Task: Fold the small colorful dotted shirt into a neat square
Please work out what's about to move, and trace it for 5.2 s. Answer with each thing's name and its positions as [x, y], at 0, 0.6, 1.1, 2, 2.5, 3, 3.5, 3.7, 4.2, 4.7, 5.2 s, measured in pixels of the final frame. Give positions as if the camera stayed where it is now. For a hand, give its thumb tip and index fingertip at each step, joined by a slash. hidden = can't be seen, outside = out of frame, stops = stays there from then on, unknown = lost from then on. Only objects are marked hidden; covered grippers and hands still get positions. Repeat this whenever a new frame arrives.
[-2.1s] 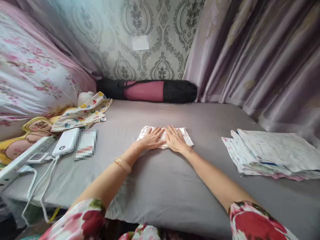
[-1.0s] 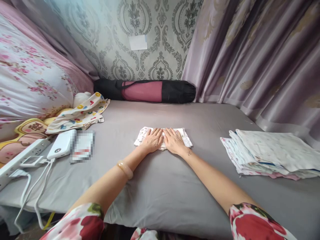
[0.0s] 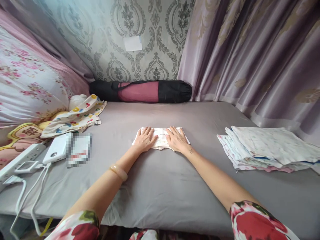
left hand: [156, 136]/[155, 130] [148, 136]/[148, 130] [144, 135]/[147, 131] [143, 137]/[147, 132] [143, 136]/[145, 132] [142, 136]/[144, 130] [141, 135]/[142, 130] [138, 134]/[142, 130] [135, 135]/[139, 129] [134, 129]/[138, 128] [138, 131]/[140, 129]
right hand: [167, 135]/[166, 129] [174, 134]/[175, 128] [173, 134]/[174, 127] [167, 136]/[167, 130] [159, 135]/[159, 128] [157, 135]/[156, 128] [151, 136]/[152, 129] [148, 135]/[150, 129] [145, 136]/[147, 128] [138, 136]/[140, 129] [144, 134]/[146, 127]

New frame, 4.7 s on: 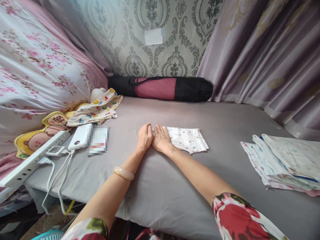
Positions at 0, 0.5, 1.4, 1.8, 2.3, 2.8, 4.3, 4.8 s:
left hand: [149, 127]/[153, 125] [153, 129]/[155, 127] [163, 137]/[165, 131] [165, 138]/[165, 131] unknown
right hand: [152, 134]/[155, 127] [159, 133]/[160, 126] [167, 135]/[167, 128] [174, 136]/[175, 129] [177, 136]/[179, 129] [181, 137]/[181, 130] [198, 136]/[199, 136] [196, 141]/[197, 140]

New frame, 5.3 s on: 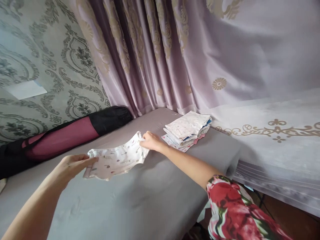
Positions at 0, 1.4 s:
white baby garment with tiny prints: [118, 160] [188, 123]
left hand: [102, 154]/[95, 159] [180, 126]/[175, 131]
right hand: [142, 143]/[143, 142] [200, 110]/[201, 107]

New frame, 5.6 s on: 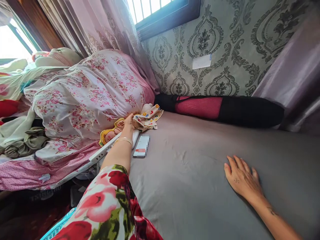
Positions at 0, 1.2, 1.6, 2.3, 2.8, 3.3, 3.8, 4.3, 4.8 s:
small shirt with colorful prints: [147, 118] [226, 148] [284, 179] [314, 204] outside outside outside outside [254, 178]
left hand: [136, 111]/[137, 115] [259, 129]/[253, 122] [264, 130]/[260, 128] [292, 161]/[280, 159] outside [278, 157]/[270, 160] [291, 170]/[275, 164] [301, 160]/[285, 154] [219, 138]/[213, 133]
right hand: [228, 165]/[228, 158] [235, 159]/[229, 155] outside outside outside outside outside outside outside/[308, 154]

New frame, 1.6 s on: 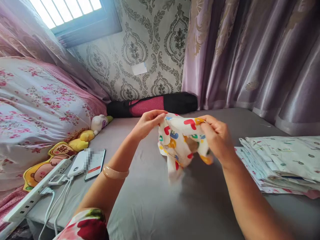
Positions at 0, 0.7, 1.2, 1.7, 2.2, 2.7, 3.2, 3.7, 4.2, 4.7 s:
small shirt with colorful prints: [181, 141] [198, 149] [200, 154] [209, 146] [213, 142] [203, 144] [163, 149] [153, 121] [171, 109] [168, 105]
left hand: [166, 115]/[168, 114] [185, 129]/[184, 130] [207, 128]/[204, 125] [187, 129]/[186, 132] [190, 134]/[186, 133] [183, 127]/[182, 126] [136, 130]/[136, 127] [123, 80]/[124, 84] [139, 77]/[136, 78] [139, 74]/[138, 76]
right hand: [199, 122]/[192, 124] [214, 124]/[214, 129] [204, 128]/[199, 130] [226, 121]/[226, 121] [248, 118]/[250, 118] [236, 119]/[236, 120] [186, 123]/[187, 122] [186, 75]/[185, 77] [189, 60]/[189, 65] [193, 63]/[192, 66]

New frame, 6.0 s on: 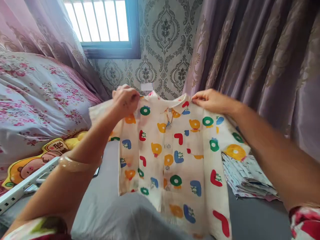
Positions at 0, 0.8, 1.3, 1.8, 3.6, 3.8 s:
small shirt with colorful prints: [171, 157] [168, 177] [164, 170] [164, 172] [168, 172] [167, 171]
left hand: [137, 97]/[138, 100] [152, 139]/[153, 139] [151, 136]/[152, 137] unknown
right hand: [189, 102]/[188, 105] [182, 140]/[179, 142] [178, 138]/[175, 139] [173, 137]/[174, 139] [179, 139]/[178, 137] [171, 136]/[172, 136]

